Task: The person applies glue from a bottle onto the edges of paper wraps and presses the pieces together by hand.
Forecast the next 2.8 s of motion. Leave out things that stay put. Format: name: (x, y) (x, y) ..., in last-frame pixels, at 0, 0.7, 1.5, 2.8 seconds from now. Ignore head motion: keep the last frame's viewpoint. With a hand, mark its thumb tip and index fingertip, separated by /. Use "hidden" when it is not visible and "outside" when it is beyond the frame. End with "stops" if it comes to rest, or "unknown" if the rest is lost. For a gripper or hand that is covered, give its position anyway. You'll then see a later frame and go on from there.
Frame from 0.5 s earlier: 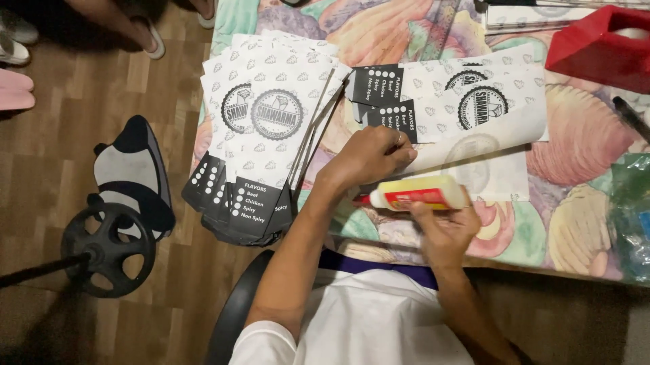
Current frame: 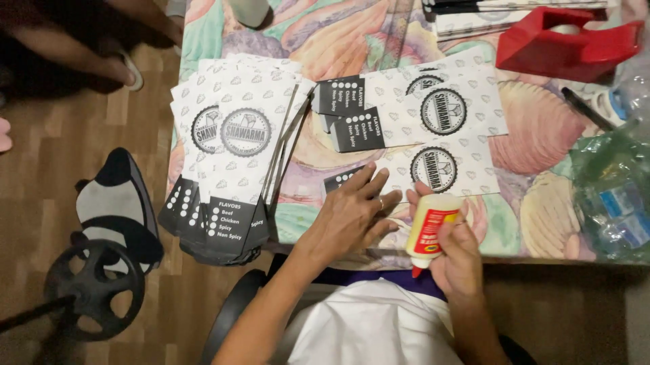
white glue bottle with red cap: (431, 230) (452, 225) (571, 205) (557, 191)
printed shawarma paper wrap: (416, 173) (420, 170) (391, 189) (237, 170)
left hand: (400, 223)/(401, 193) (401, 229)/(411, 193) (324, 239)/(328, 212) (408, 143)/(412, 114)
right hand: (447, 222)/(436, 193) (470, 208)/(452, 181) (497, 158)/(499, 138) (558, 187)/(566, 176)

